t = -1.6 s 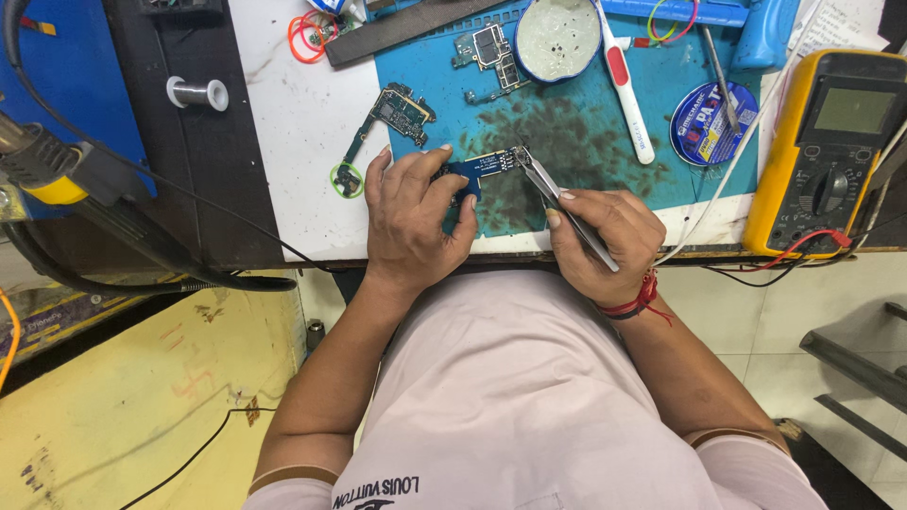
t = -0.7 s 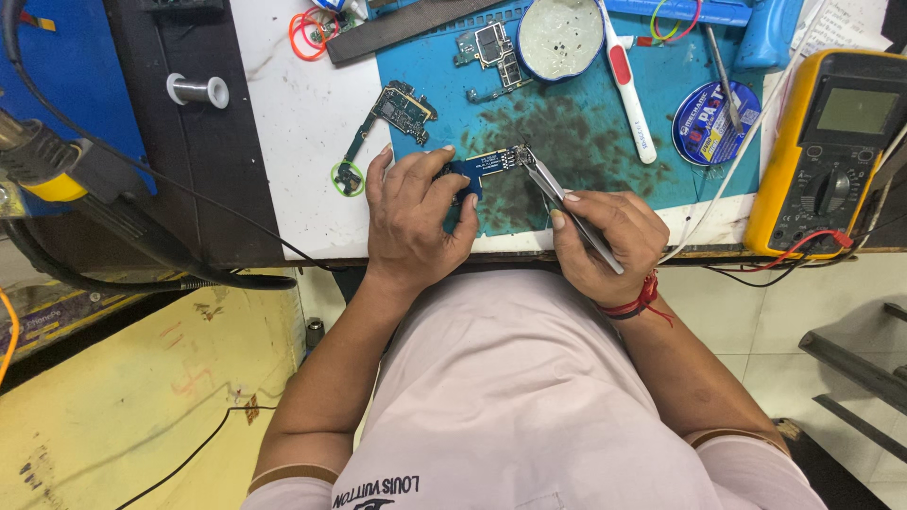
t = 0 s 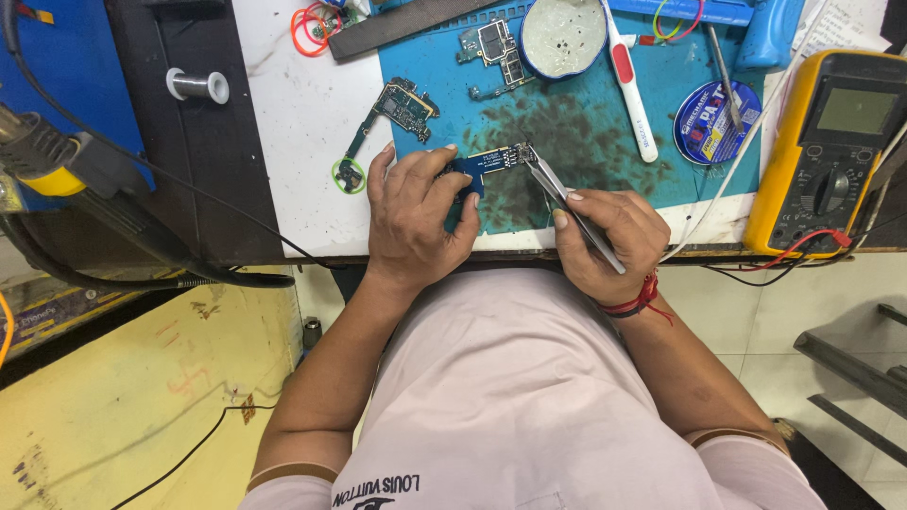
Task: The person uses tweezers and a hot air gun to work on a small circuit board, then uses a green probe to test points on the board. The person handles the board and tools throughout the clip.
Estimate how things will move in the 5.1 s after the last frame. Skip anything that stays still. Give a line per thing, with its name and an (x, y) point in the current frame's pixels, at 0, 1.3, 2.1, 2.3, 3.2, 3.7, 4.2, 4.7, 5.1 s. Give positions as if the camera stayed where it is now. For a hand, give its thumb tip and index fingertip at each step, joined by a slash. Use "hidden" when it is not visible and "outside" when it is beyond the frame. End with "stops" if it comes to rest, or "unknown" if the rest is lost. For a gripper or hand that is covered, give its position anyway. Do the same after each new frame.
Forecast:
metal tweezers: (575, 214) (570, 212) (572, 211) (571, 210) (574, 212) (567, 221) (499, 213) (428, 205) (433, 203)
left hand: (472, 199)/(464, 182) (474, 200)/(465, 185) (475, 199)/(465, 184) (475, 199)/(465, 183) (474, 197)/(465, 176) (491, 216)/(495, 189) (486, 220)/(483, 209) (463, 192)/(445, 186) (471, 189)/(453, 183)
right hand: (559, 208)/(573, 200) (557, 210)/(568, 202) (560, 207)/(571, 196) (558, 207)/(569, 196) (562, 206)/(573, 198) (553, 216)/(565, 210) (652, 250)/(673, 198) unknown

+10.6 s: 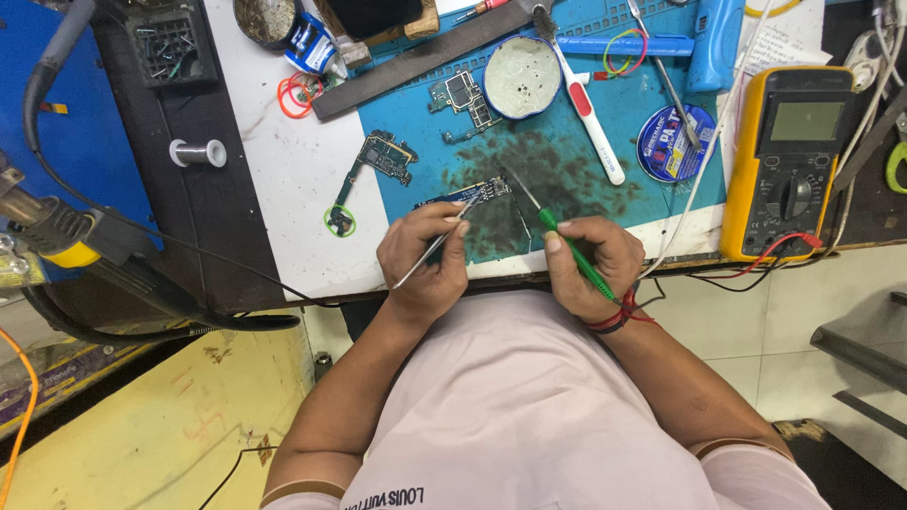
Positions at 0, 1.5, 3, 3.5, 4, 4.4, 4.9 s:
metal tweezers: (437, 242) (374, 223) (405, 210) stops
green-handled probe: (564, 242) (506, 220) (524, 238) stops
left hand: (467, 221)/(450, 224) (398, 216)/(388, 205) (430, 199)/(426, 196) stops
right hand: (555, 233)/(564, 226) (494, 245)/(484, 211) (510, 232)/(514, 223) (512, 232)/(515, 226) (504, 233)/(508, 223) stops

